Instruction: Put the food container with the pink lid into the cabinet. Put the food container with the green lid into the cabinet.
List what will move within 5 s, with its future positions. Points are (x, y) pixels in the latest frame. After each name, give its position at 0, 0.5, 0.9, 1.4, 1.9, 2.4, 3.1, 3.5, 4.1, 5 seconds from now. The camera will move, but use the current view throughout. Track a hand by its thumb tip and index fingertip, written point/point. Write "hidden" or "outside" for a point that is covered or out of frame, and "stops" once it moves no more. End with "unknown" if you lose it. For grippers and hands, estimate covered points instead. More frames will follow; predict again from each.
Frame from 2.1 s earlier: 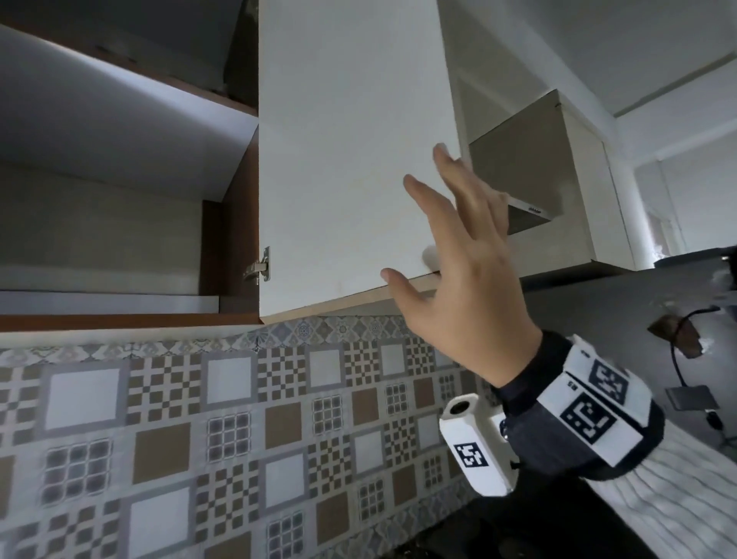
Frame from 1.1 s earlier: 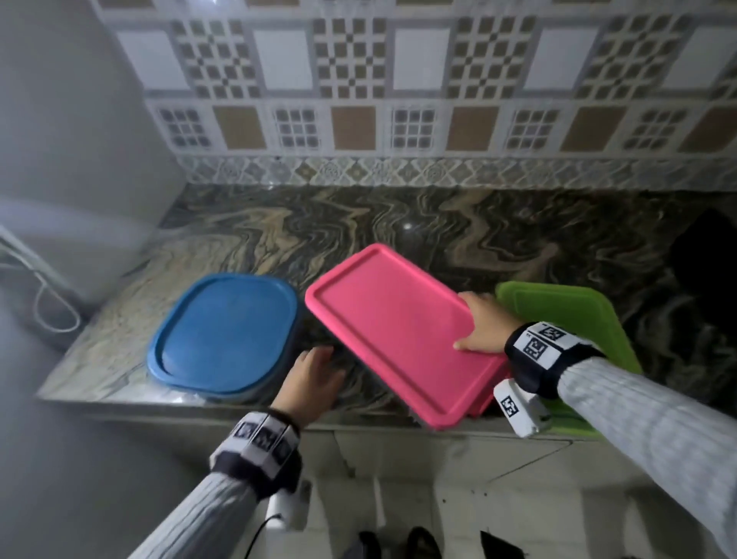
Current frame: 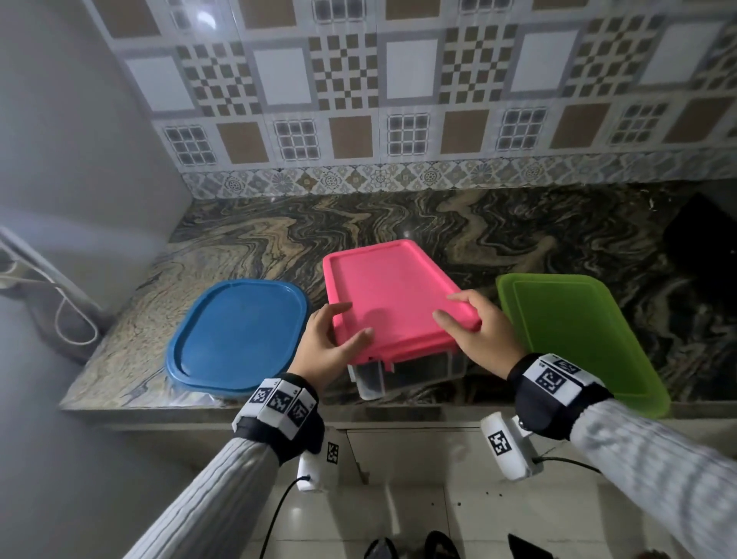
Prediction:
clear food container with pink lid: (397, 313) (387, 253) (357, 79) hidden hidden hidden hidden hidden hidden hidden
clear food container with green lid: (578, 339) hidden hidden hidden hidden hidden hidden hidden hidden (591, 348)
left hand: (374, 332)/(356, 306) (368, 289)/(319, 199) (322, 117)/(246, 5) unknown
right hand: (434, 317)/(444, 303) (419, 267)/(450, 217) (396, 98)/(463, 3) unknown

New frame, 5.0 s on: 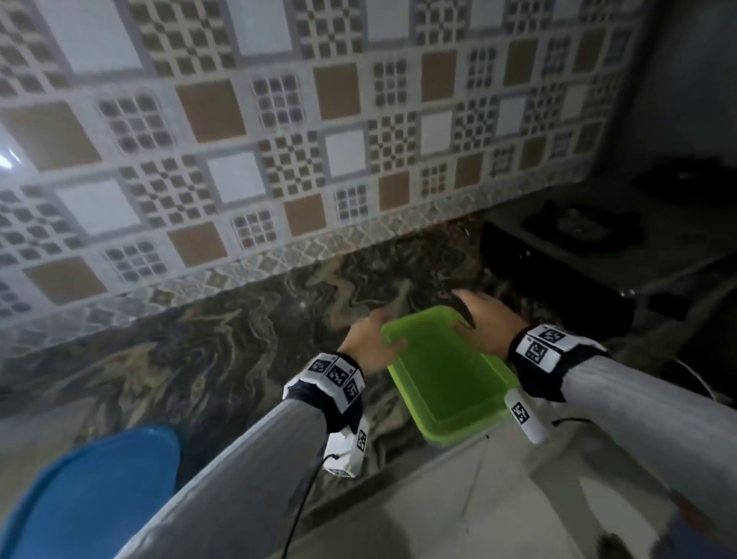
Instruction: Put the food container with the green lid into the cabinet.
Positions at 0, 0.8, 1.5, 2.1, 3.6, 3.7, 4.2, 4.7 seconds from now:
clear food container with green lid: (447, 373) (441, 364) (366, 253) (189, 111) hidden hidden hidden outside
left hand: (404, 340)/(390, 317) (436, 411)/(401, 367) (321, 265)/(327, 260) (204, 175)/(149, 86) unknown
right hand: (446, 321)/(454, 291) (475, 399)/(490, 353) (394, 310)/(396, 250) (249, 169)/(278, 75) unknown

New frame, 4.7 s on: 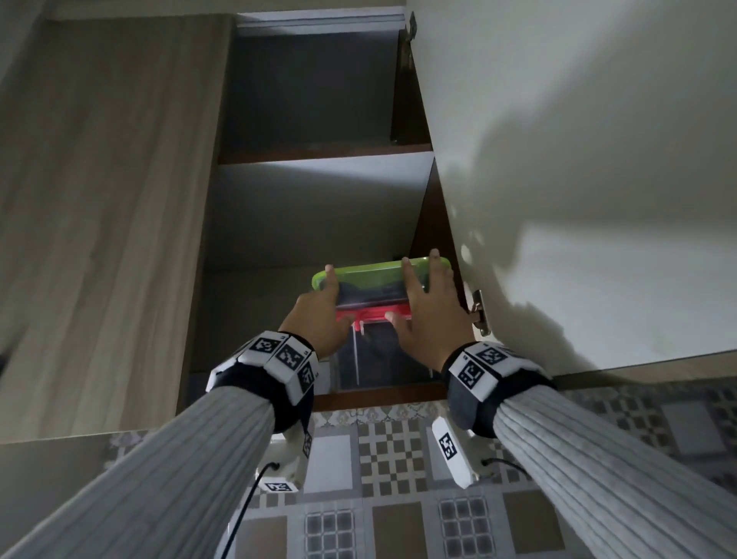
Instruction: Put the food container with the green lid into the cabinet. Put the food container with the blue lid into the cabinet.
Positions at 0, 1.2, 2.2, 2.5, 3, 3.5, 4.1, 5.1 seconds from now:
clear food container with blue lid: hidden hidden hidden hidden hidden outside (296, 552) (314, 167)
left hand: (350, 311)/(330, 260) (243, 523)/(246, 493) unknown
right hand: (390, 309)/(407, 255) (294, 513)/(314, 437) unknown

